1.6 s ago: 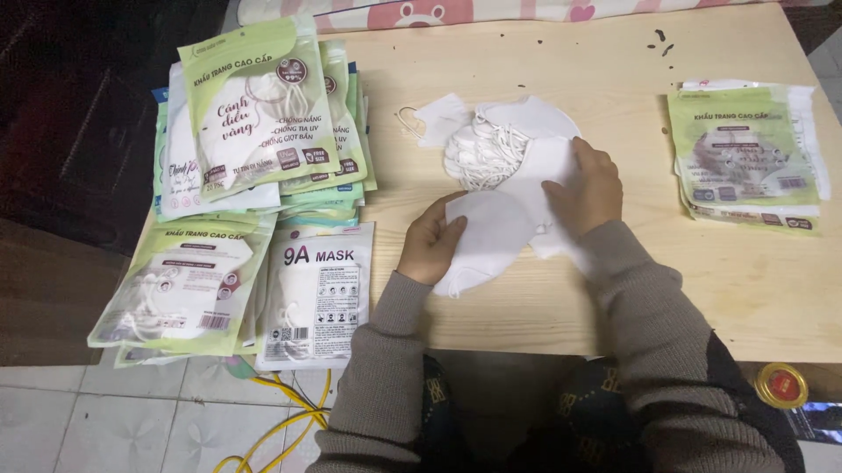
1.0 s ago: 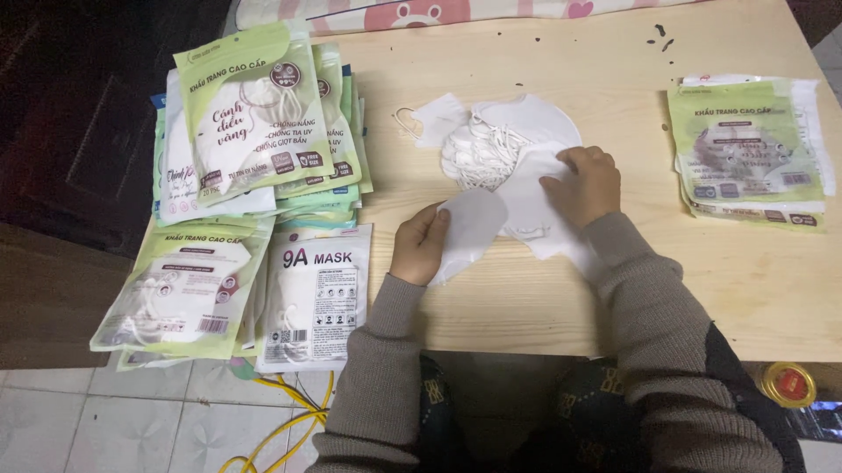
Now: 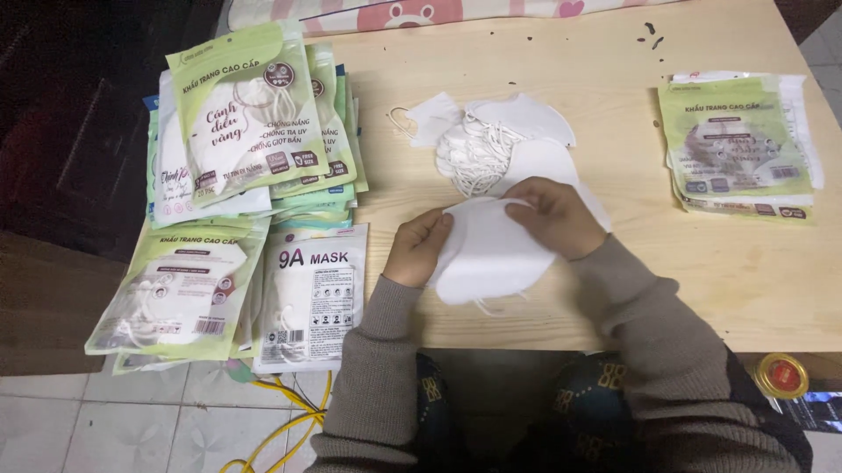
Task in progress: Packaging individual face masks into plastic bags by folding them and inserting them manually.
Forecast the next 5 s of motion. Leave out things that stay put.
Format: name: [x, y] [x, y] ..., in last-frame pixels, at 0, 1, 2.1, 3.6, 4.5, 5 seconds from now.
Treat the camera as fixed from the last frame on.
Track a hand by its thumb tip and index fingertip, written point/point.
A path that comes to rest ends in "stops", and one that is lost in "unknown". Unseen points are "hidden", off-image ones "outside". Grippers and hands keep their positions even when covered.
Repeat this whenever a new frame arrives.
stack of white face masks: [467, 244] [464, 237] [472, 250] [483, 242] [448, 219] [444, 215]
white folded face mask: [542, 168] [529, 197] [477, 250] hidden hidden hidden
white folded face mask: hidden hidden [535, 175] [492, 238] hidden hidden
left hand: [445, 217]/[459, 215] [437, 215]/[448, 209] [452, 217]/[461, 209] [439, 216]/[453, 210] [422, 208]/[422, 191] [415, 205]/[413, 187]
right hand: [511, 211]/[506, 196] [540, 178]/[548, 165] [490, 208]/[491, 197] [510, 204]/[509, 183] [538, 210]/[556, 176] [547, 204]/[553, 170]

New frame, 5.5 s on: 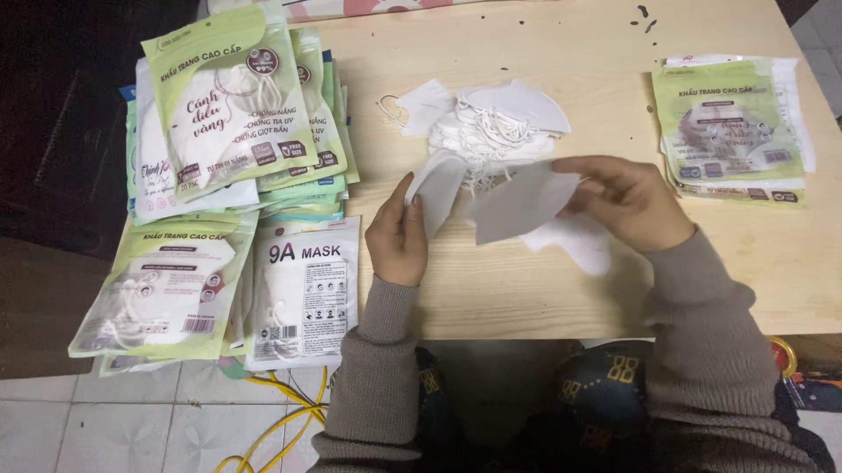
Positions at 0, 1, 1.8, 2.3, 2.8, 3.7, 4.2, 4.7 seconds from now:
stack of white face masks: [437, 191] [477, 229] [432, 208] [437, 206] [480, 233] [455, 224] [449, 216] [451, 218]
white folded face mask: [524, 202] [482, 228] hidden hidden hidden hidden hidden hidden
white folded face mask: [568, 236] [568, 236] [518, 211] [537, 186] [541, 273] hidden hidden hidden
white folded face mask: hidden hidden hidden [566, 236] [566, 236] [552, 199] [561, 202] [523, 251]
left hand: [415, 203]/[408, 177] [437, 203]/[450, 192] [400, 197]/[396, 179] [412, 199]/[408, 179] [460, 215]/[467, 202] [426, 203]/[430, 189] [418, 198]/[418, 183] [426, 204]/[427, 187]
right hand: [575, 199]/[557, 170] [506, 196]/[510, 195] [547, 245]/[526, 222] [563, 183]/[563, 153] [531, 246]/[518, 232] [525, 225]/[529, 206] [544, 232]/[518, 203] [535, 220]/[530, 211]

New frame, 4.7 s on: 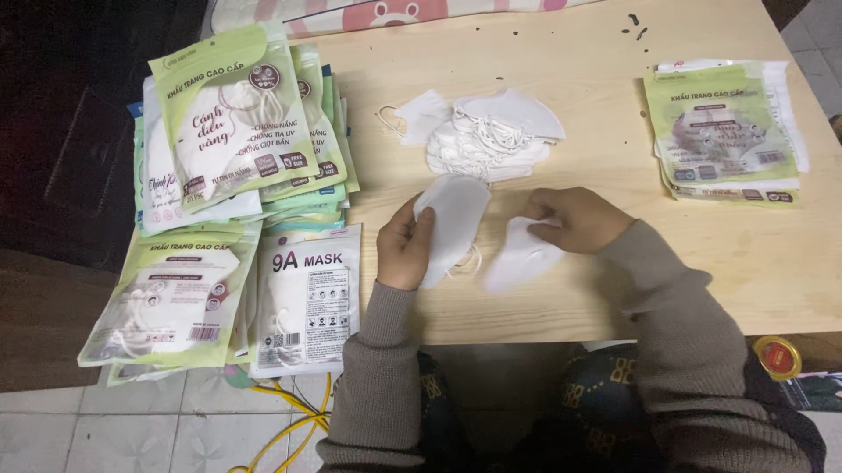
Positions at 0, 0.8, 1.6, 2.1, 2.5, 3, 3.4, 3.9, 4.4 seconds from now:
stack of white face masks: [450, 223] [483, 258] [476, 249] [475, 242] [445, 229] [466, 240] [471, 243] [459, 240] [493, 260]
white folded face mask: [522, 255] [499, 274] hidden hidden hidden hidden hidden hidden hidden
white folded face mask: hidden hidden [521, 116] [521, 114] [525, 177] [527, 185] [528, 189] [537, 198] [515, 263]
left hand: [425, 210]/[425, 194] [456, 223]/[464, 210] [456, 219]/[458, 208] [448, 216]/[450, 202] [413, 209]/[414, 192] [438, 217]/[439, 201] [446, 218]/[447, 202] [433, 216]/[433, 200] [464, 232]/[465, 212]
right hand: [533, 223]/[528, 215] [505, 238]/[497, 213] [507, 176]/[507, 162] [548, 136]/[544, 135] [546, 206]/[548, 196] [549, 182]/[560, 166] [544, 183]/[550, 176] [554, 181]/[555, 168] [513, 240]/[509, 224]

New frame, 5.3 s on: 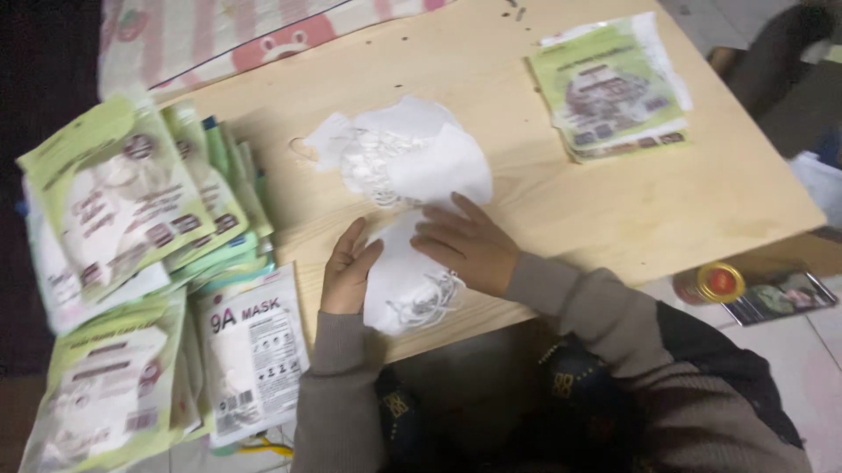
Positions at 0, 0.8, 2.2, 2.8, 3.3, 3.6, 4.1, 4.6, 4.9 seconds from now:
stack of white face masks: [409, 273] [415, 251] [428, 266] [385, 261] [389, 282] stops
left hand: [371, 243]/[354, 222] [357, 225]/[400, 216] [415, 255]/[413, 239] [346, 228]/[389, 217] [341, 225]/[382, 230] [335, 224]/[381, 237] [336, 226]/[378, 239] [340, 224]/[378, 237] [345, 227]/[382, 231]
right hand: [440, 255]/[412, 241] [422, 262]/[418, 222] [437, 253]/[427, 222] [391, 307]/[390, 269] [414, 297]/[396, 269] [434, 277]/[418, 269] [409, 289]/[390, 269] [404, 296]/[388, 272] [411, 275]/[390, 265]

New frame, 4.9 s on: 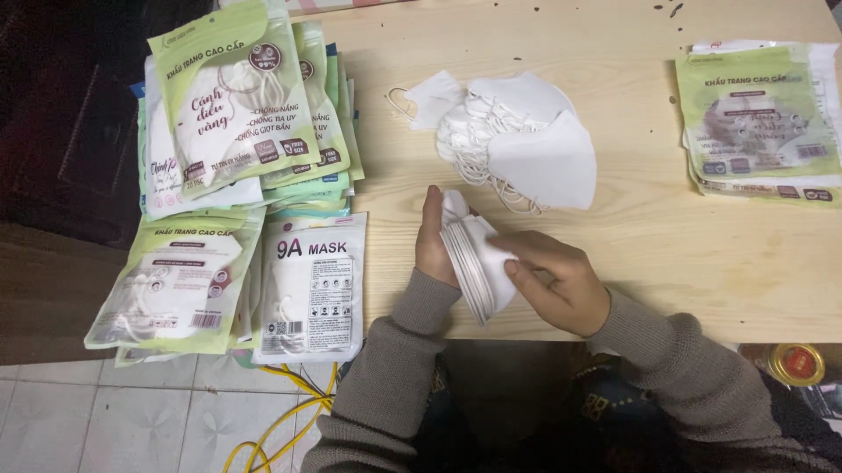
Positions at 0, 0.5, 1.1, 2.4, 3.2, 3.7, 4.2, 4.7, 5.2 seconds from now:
stack of white face masks: [475, 260] [476, 258] [478, 258] [480, 256] [480, 256] [481, 256] [481, 256] [482, 253] [510, 226]
left hand: [435, 192]/[470, 207] [437, 197]/[472, 201] [437, 193]/[469, 200] [435, 196]/[465, 201] [437, 195]/[470, 203] [437, 195]/[467, 201] [438, 193]/[466, 196] [444, 185]/[461, 194] [468, 192]/[454, 187]
right hand: [507, 263]/[488, 246] [492, 284]/[484, 249] [487, 286]/[482, 256] [495, 282]/[483, 263] [490, 286]/[482, 248] [497, 275]/[482, 250] [505, 266]/[487, 239] [491, 282]/[493, 225] [547, 239]/[548, 207]

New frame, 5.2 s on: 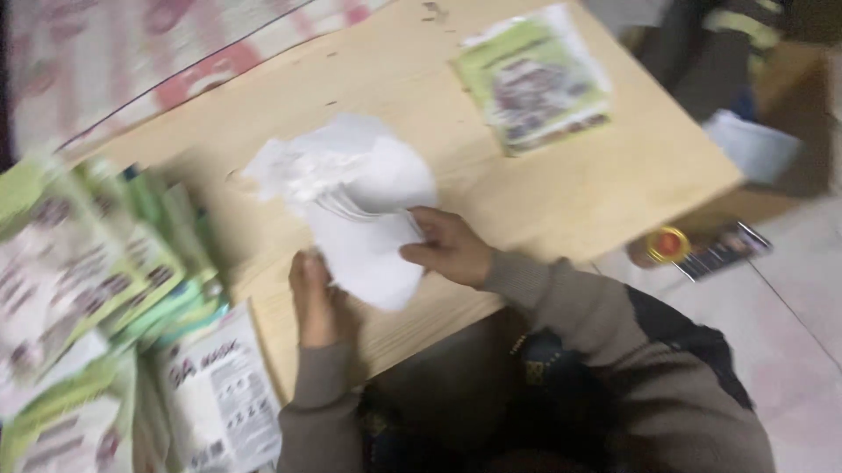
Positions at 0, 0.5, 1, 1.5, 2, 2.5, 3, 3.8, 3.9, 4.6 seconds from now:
stack of white face masks: [368, 252] [397, 243] [405, 209] [440, 198] [433, 196] [439, 186] [467, 157] [491, 200] [483, 210] [470, 218]
green plastic mask bag: [530, 84] [530, 84] [530, 84] [523, 89] [532, 91] [514, 98] [505, 110] hidden hidden [376, 298]
left hand: [310, 243]/[310, 240] [416, 260]/[388, 232] [419, 191]/[408, 159] [499, 153]/[501, 130] [502, 143]/[504, 133] [475, 87]/[450, 75] [489, 78]/[446, 52] unknown
right hand: [403, 249]/[393, 221] [436, 253]/[424, 239] [456, 220]/[446, 217] [475, 210]/[467, 198] [472, 205]/[465, 192] [485, 213]/[481, 207] [504, 195]/[501, 194] [535, 199]/[515, 186] [522, 207]/[501, 192] [487, 220]/[488, 200]

